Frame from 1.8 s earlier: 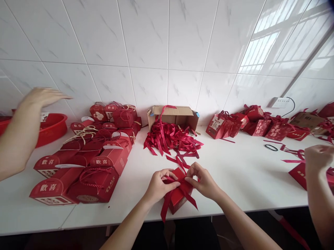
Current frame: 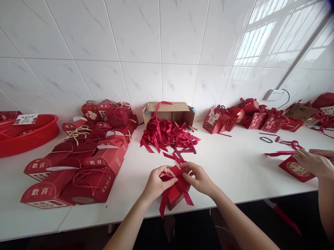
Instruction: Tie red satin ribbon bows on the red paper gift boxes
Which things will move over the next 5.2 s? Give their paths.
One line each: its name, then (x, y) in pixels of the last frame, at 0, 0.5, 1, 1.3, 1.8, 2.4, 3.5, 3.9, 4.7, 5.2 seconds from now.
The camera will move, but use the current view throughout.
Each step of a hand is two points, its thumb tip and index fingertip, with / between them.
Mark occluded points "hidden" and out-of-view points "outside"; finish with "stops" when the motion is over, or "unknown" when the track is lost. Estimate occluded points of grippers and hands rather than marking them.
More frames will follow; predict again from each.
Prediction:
red gift box with satin bow: (175, 187) (174, 189) (174, 190) (174, 190) (174, 191) (236, 131) stops
red gift box with cord handles: (90, 186) (90, 186) (90, 186) (90, 186) (90, 186) (90, 186) (90, 186) (112, 193) (168, 178) (165, 182)
red satin ribbon: (176, 158) (176, 158) (176, 158) (176, 158) (176, 158) (176, 158) (182, 167) (191, 175) (199, 177) (207, 177)
left hand: (177, 178)/(175, 177) (178, 179)/(174, 179) (178, 180)/(172, 181) (176, 179)/(167, 184) (176, 180)/(169, 182) (156, 174)/(159, 169) unknown
right hand: (184, 174)/(179, 168) (183, 174)/(184, 172) (182, 168)/(185, 168) (184, 170)/(186, 170) (182, 169)/(186, 168) (195, 182)/(189, 160) (186, 178)/(185, 170) (202, 180)/(202, 178) (214, 175)/(214, 176) (223, 173)/(225, 169)

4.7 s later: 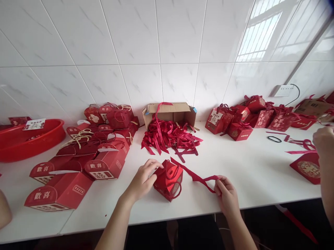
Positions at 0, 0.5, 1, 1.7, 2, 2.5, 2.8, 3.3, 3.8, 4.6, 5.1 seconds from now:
red gift box with cord handles: (168, 181) (164, 186) (164, 186) (164, 189) (165, 189) (164, 191) (161, 194) (161, 192) (165, 193) (168, 192) (170, 191)
red satin ribbon: (201, 180) (210, 179) (206, 178) (194, 187) (192, 186) (191, 187) (181, 192) (182, 171) (168, 179) (165, 177) (161, 181)
left hand: (154, 175)/(164, 171) (163, 171)/(171, 164) (165, 189)/(161, 187) (158, 187)/(162, 180) (162, 183)/(167, 175) (161, 177)/(164, 180) (159, 171)/(163, 174) (154, 192)/(153, 181) (150, 189)/(148, 183) (153, 190)/(154, 180) (130, 193)/(128, 185)
right hand: (217, 178)/(217, 179) (227, 176)/(229, 171) (218, 173)/(216, 175) (180, 174)/(186, 181) (177, 176)/(183, 180) (171, 175)/(174, 175) (165, 174)/(162, 174) (206, 153)/(202, 155) (164, 177)/(164, 183) (160, 180)/(157, 184) (186, 172)/(183, 170)

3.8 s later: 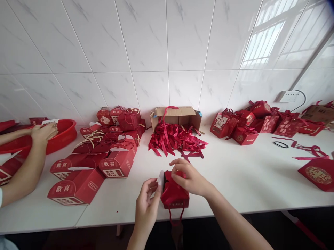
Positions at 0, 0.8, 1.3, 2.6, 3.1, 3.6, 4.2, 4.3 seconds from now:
red satin ribbon: (176, 178) (172, 176) (168, 181) (178, 182) (181, 182) (178, 180) stops
left hand: (160, 186)/(157, 182) (163, 188)/(163, 178) (140, 190)/(137, 183) (163, 178)/(154, 187) (161, 198)/(162, 194) (148, 187)/(148, 180) (138, 179)/(140, 178) (136, 177)/(139, 176)
right hand: (174, 176)/(174, 180) (169, 178)/(166, 182) (194, 172)/(191, 170) (190, 176)/(199, 184) (204, 183)/(203, 193) (206, 181)/(206, 177) (215, 175)/(214, 171) (216, 172)/(214, 168)

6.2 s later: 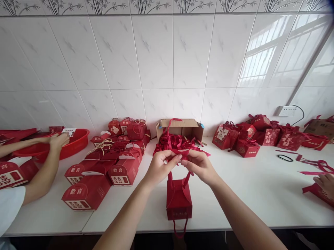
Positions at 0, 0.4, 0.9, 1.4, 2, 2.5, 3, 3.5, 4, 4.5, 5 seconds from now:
red satin ribbon: (180, 158) (178, 164) (178, 162) (178, 163) (179, 190) (178, 190) (179, 192) (180, 191) (180, 192) (187, 185) (187, 185)
left hand: (182, 157)/(182, 162) (175, 160)/(177, 165) (178, 163)/(178, 165) (158, 175)/(161, 163) (149, 198)/(151, 196) (170, 192)/(170, 181) (171, 192)/(168, 192) (175, 194)/(176, 196) (173, 196)/(161, 198) (178, 192)/(173, 177) (177, 179)/(172, 168)
right hand: (182, 160)/(177, 161) (186, 162)/(175, 165) (187, 160)/(176, 158) (201, 165)/(193, 159) (214, 188)/(211, 180) (184, 196)/(182, 185) (187, 188)/(191, 192) (187, 188)/(196, 196) (195, 190)/(204, 195) (198, 179)/(195, 190) (191, 187)/(188, 183)

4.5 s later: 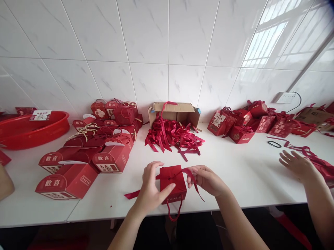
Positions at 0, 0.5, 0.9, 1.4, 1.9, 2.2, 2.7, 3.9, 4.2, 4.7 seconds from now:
red satin ribbon: (180, 174) (179, 173) (177, 174) (175, 171) (174, 175) (175, 176) (171, 176) (171, 169) (171, 169) (173, 172)
left hand: (170, 181)/(164, 166) (169, 168)/(163, 156) (168, 168)/(170, 168) (169, 167)/(169, 164) (162, 173)/(160, 170) (165, 176)/(165, 179) (167, 173)/(163, 185) (169, 175)/(169, 176) (169, 175)/(169, 177) (169, 174)/(171, 172)
right hand: (192, 168)/(189, 179) (184, 177)/(181, 171) (185, 178)/(181, 169) (173, 175)/(175, 176) (174, 175)/(173, 178) (175, 177)/(175, 179) (174, 174)/(169, 177) (175, 172)/(171, 170) (176, 173)/(170, 173) (177, 174)/(173, 177)

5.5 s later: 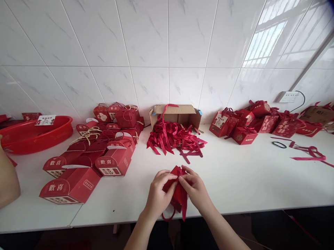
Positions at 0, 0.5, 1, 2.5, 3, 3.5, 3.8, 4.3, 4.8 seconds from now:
red gift box with cord handles: (176, 189) (177, 195) (175, 198) (179, 198) (179, 199) (181, 199) stops
red satin ribbon: (179, 182) (176, 186) (176, 186) (180, 188) (182, 188) (182, 189) stops
left hand: (173, 182)/(177, 179) (171, 182)/(177, 183) (170, 180)/(173, 182) (178, 181)/(177, 182) (182, 183)/(175, 189) (182, 190)/(175, 189) (182, 183)/(178, 187) (184, 186)/(176, 190) (185, 192)/(176, 190)
right hand: (180, 176)/(178, 185) (188, 185)/(188, 182) (183, 179)/(173, 179) (184, 191)/(176, 201) (189, 181)/(187, 184) (193, 178)/(195, 179) (192, 177)/(191, 176) (188, 178)/(192, 181) (190, 177)/(195, 181)

